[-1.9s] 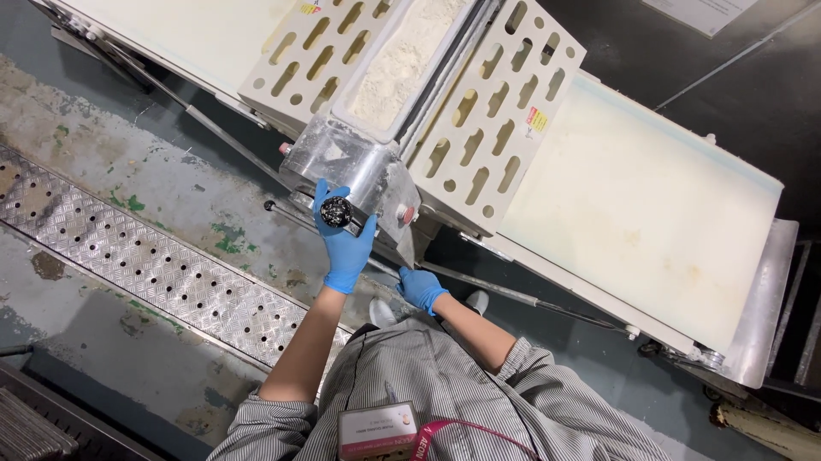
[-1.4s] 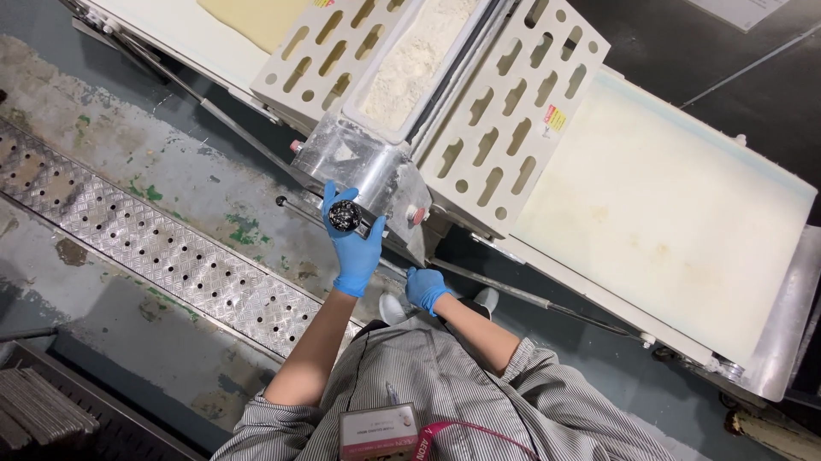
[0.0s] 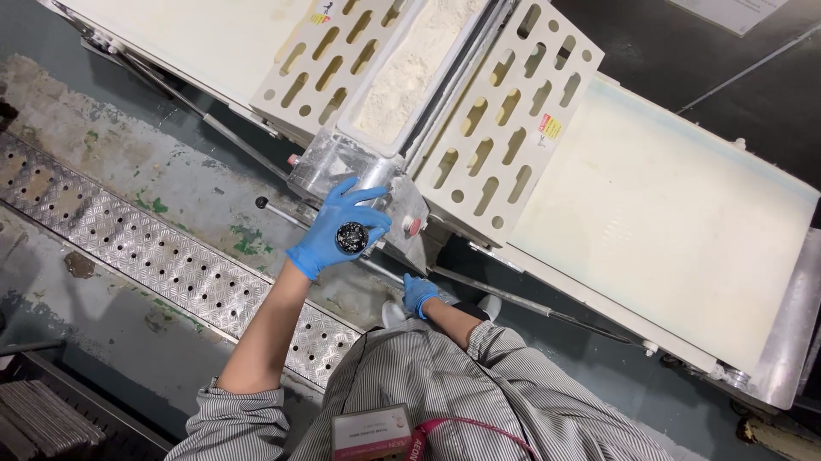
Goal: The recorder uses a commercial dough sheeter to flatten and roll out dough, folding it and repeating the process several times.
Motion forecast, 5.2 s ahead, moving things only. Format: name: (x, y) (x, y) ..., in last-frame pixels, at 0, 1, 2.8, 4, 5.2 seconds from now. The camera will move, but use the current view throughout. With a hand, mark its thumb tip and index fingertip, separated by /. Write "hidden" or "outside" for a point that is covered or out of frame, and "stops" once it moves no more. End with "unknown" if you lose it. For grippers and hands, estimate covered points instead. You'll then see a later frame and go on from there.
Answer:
thickness lever with black knob: (351, 237) (352, 240) (345, 214) (339, 227) (346, 226)
metal direction control bar: (353, 254) (357, 256) (349, 241) (344, 243) (326, 233)
left hand: (382, 228)/(383, 230) (383, 229)/(380, 236) (363, 215)/(366, 205) (359, 202)/(360, 202) (361, 204)/(363, 199)
right hand: (405, 297)/(409, 280) (405, 297)/(409, 275) (382, 277)/(388, 258) (384, 275)/(389, 262) (391, 272)/(393, 263)

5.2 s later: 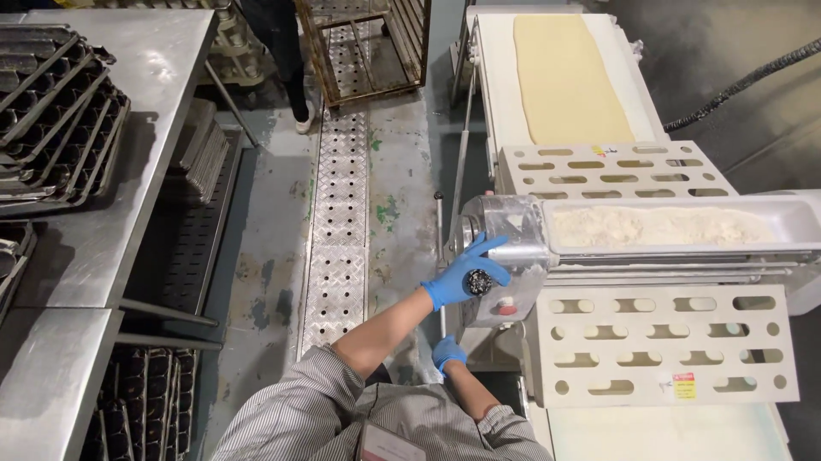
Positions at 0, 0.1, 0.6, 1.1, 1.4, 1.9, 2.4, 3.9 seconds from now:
metal direction control bar: (441, 275) (441, 273) (441, 272) (440, 276) (442, 280) (439, 276) (438, 276) (443, 300)

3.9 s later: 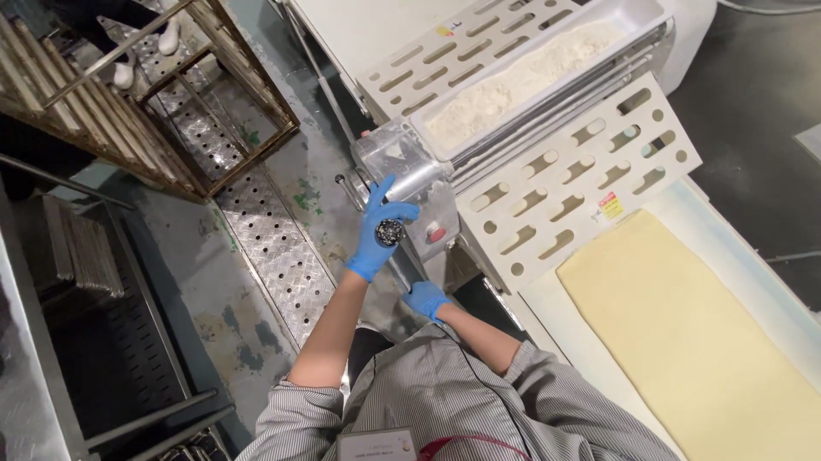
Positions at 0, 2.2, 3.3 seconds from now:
thickness lever with black knob: (389, 232) (309, 260) (377, 215)
metal direction control bar: (382, 250) (343, 240) (374, 225)
left hand: (409, 211)/(416, 214) (401, 192)/(401, 189) (411, 187)/(415, 188)
right hand: (403, 294)/(415, 297) (523, 247)/(544, 223) (402, 276)/(413, 271)

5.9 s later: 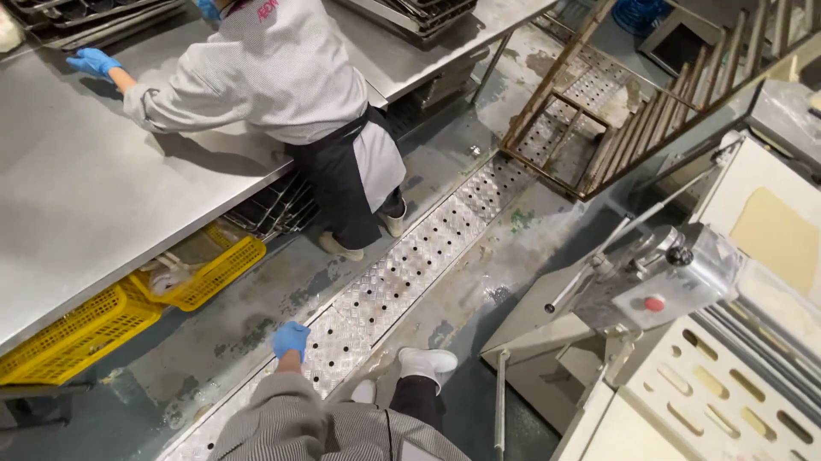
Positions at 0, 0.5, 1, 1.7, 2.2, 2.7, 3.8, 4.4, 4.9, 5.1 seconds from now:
pale yellow dough sheet: (777, 241) (777, 241) (777, 241) (777, 241) outside outside outside outside outside outside
metal direction control bar: (588, 264) (588, 264) (588, 264) (588, 264) (547, 292) (534, 268) stops
left hand: (311, 326)/(306, 331) (351, 367)/(354, 368) (332, 340)/(333, 340) (406, 359)/(401, 357) (528, 318)/(513, 313) (526, 356)/(514, 348) outside outside outside outside

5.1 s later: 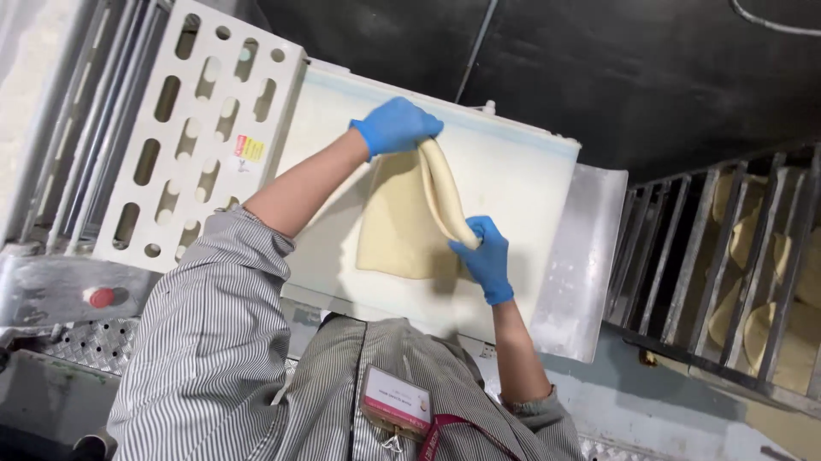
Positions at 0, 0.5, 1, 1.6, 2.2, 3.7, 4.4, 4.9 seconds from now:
pale yellow dough sheet: (410, 211) (346, 191) (302, 207) stops
left hand: (422, 133)/(427, 132) (277, 217)/(284, 207) (256, 343)/(259, 333) (208, 414)/(213, 409) (100, 395)/(111, 390) outside outside (113, 324)/(87, 294)
right hand: (452, 243)/(466, 228) (366, 270)/(355, 260) (233, 187)/(242, 140) outside (55, 130)/(28, 119) (341, 170)/(373, 149) (352, 244)/(381, 241) (227, 260)/(257, 251)

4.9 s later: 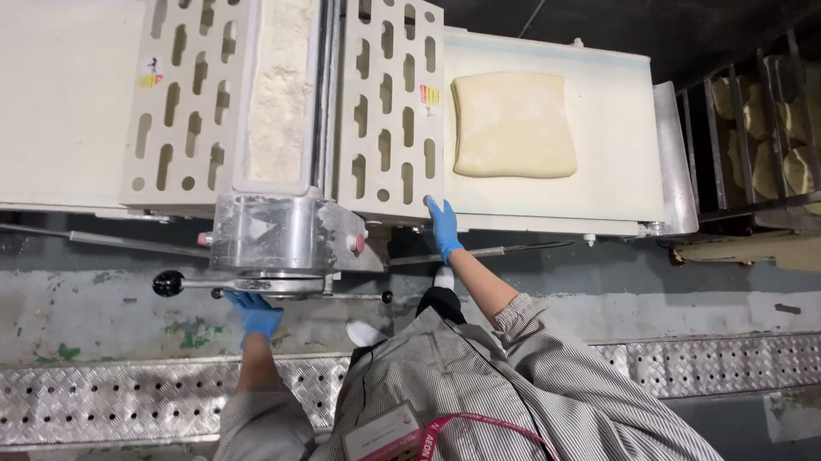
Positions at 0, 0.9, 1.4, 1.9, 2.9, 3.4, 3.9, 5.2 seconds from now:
thickness lever with black knob: (168, 283) (168, 283) (168, 283) (159, 268) (239, 285) (241, 282) (269, 282) (301, 280)
left hand: (285, 307)/(253, 283) (289, 298)/(254, 274) (276, 298)/(253, 273) (121, 255)/(149, 254) (282, 248)/(288, 245) (278, 249)/(281, 250) (305, 251)/(297, 247) (330, 274)/(318, 277)
right hand: (423, 199)/(432, 196) (439, 188)/(440, 191) (395, 241)/(409, 234) (357, 297)/(361, 288) (365, 316)/(359, 281) (365, 316)/(358, 282) (362, 309)/(364, 289) (363, 303)/(370, 295)

